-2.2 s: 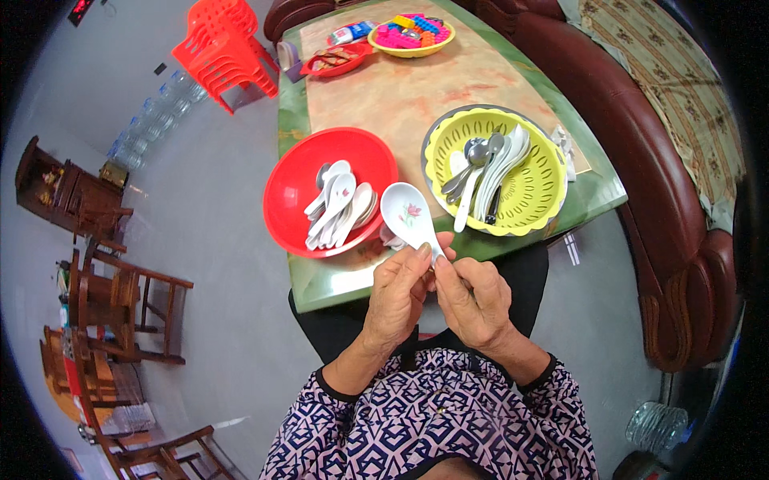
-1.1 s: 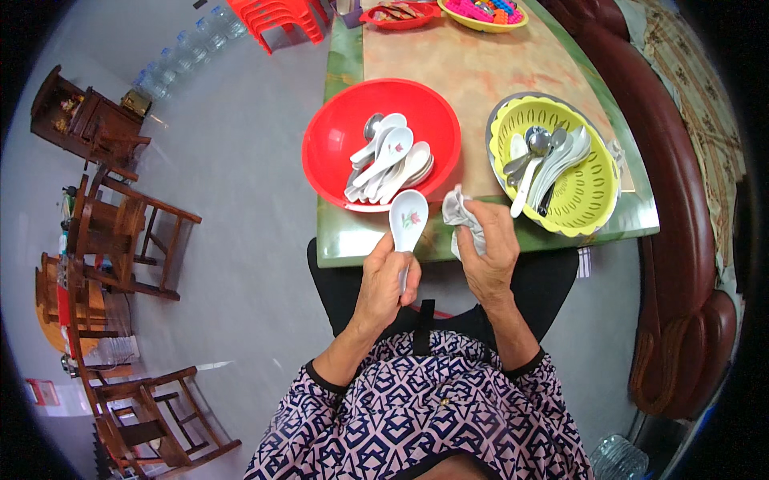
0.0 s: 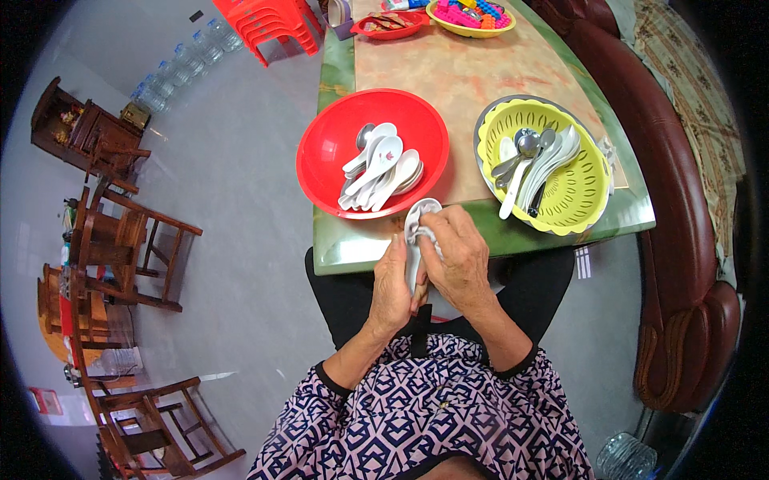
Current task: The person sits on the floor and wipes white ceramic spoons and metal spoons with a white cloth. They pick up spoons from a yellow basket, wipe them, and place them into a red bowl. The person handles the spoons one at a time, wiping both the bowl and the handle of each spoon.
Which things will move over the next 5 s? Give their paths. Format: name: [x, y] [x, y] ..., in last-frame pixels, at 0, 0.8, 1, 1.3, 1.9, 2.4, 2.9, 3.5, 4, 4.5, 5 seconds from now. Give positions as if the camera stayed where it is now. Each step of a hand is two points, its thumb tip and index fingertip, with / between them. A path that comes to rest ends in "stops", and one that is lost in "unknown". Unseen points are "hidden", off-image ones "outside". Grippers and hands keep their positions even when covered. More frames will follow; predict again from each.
white ceramic spoon with flower pattern: [416, 234] [424, 226] [426, 228] [422, 226] [425, 241] [424, 235] [427, 238] [413, 236] [419, 247] [424, 245] [429, 243]
white wiping cloth: [425, 228] [426, 229] [431, 251] [420, 276] [433, 210] [429, 260] [425, 250] [432, 282] [433, 236] [413, 251] [447, 221]
left hand: [396, 239]/[429, 245] [405, 227]/[422, 214] [404, 227]/[426, 214] [399, 228]/[431, 215] [411, 236]/[428, 221] [406, 230]/[428, 217] [405, 238]/[423, 234] [398, 230]/[418, 233] [431, 250]/[445, 266] [439, 260]/[434, 236] [421, 242]/[441, 239]
right hand: [427, 240]/[426, 225] [429, 240]/[429, 222] [430, 262]/[428, 243] [427, 286]/[423, 272] [435, 221]/[438, 202] [432, 273]/[424, 254] [435, 254]/[433, 240] [434, 283]/[431, 266] [430, 238]/[428, 220] [421, 272]/[414, 253] [451, 210]/[442, 200]

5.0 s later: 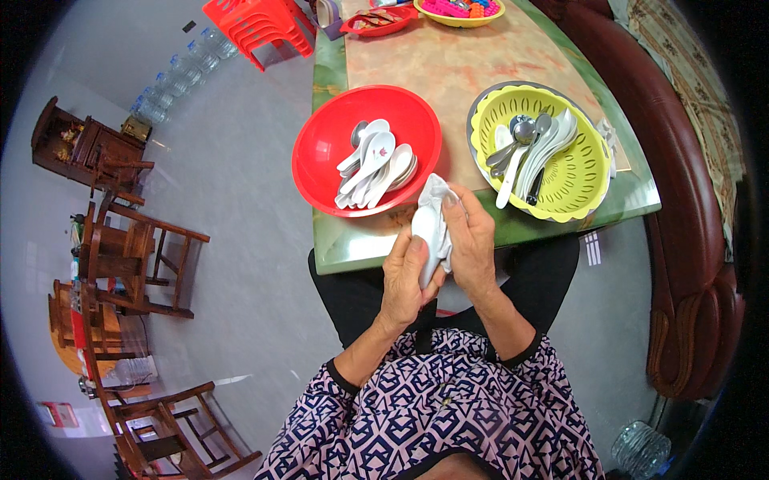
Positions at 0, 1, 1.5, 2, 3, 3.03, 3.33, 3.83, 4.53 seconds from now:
white ceramic spoon with flower pattern: [425, 236] [413, 227] [414, 221] [422, 247] [405, 224] [405, 224] [403, 233] [410, 234] [415, 235]
white wiping cloth: [440, 214] [425, 292] [414, 234] [419, 230] [421, 258] [424, 249] [444, 236] [418, 249] [425, 215]
left hand: [416, 236]/[438, 232] [383, 216]/[413, 199] [396, 220]/[418, 198] [397, 230]/[425, 218] [407, 210]/[407, 190] [409, 210]/[410, 189] [372, 207]/[404, 194] [388, 212]/[424, 208] [395, 213]/[421, 199]
right hand: [446, 202]/[437, 193] [437, 292]/[430, 275] [422, 253]/[418, 231] [430, 240]/[422, 219] [420, 256]/[419, 240] [417, 259]/[414, 243] [441, 240]/[451, 198] [422, 259]/[414, 247] [428, 237]/[425, 215]

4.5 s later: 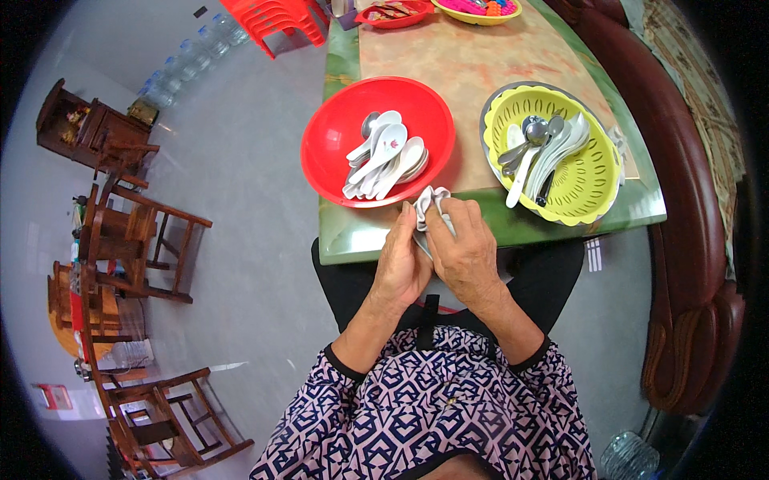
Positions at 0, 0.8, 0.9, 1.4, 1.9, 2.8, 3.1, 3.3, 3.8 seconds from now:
white ceramic spoon with flower pattern: [422, 229] [416, 228] [421, 234] [419, 236] [429, 255] [414, 208] [402, 202] [405, 205] [416, 206]
white wiping cloth: [434, 210] [449, 279] [451, 246] [423, 275] [446, 229] [431, 217] [428, 243] [429, 260] [426, 244]
left hand: [403, 205]/[430, 193] [386, 194]/[419, 189] [392, 201]/[425, 195] [392, 204]/[427, 206] [421, 220]/[436, 214] [404, 215]/[406, 198] [385, 198]/[404, 189] [393, 201]/[409, 200] [398, 211]/[418, 202]
right hand: [435, 232]/[433, 210] [452, 284]/[447, 267] [452, 250]/[451, 228] [436, 291]/[424, 275] [439, 226]/[443, 211] [418, 222]/[421, 212] [415, 245]/[419, 235] [417, 261]/[423, 255] [429, 238]/[426, 222]

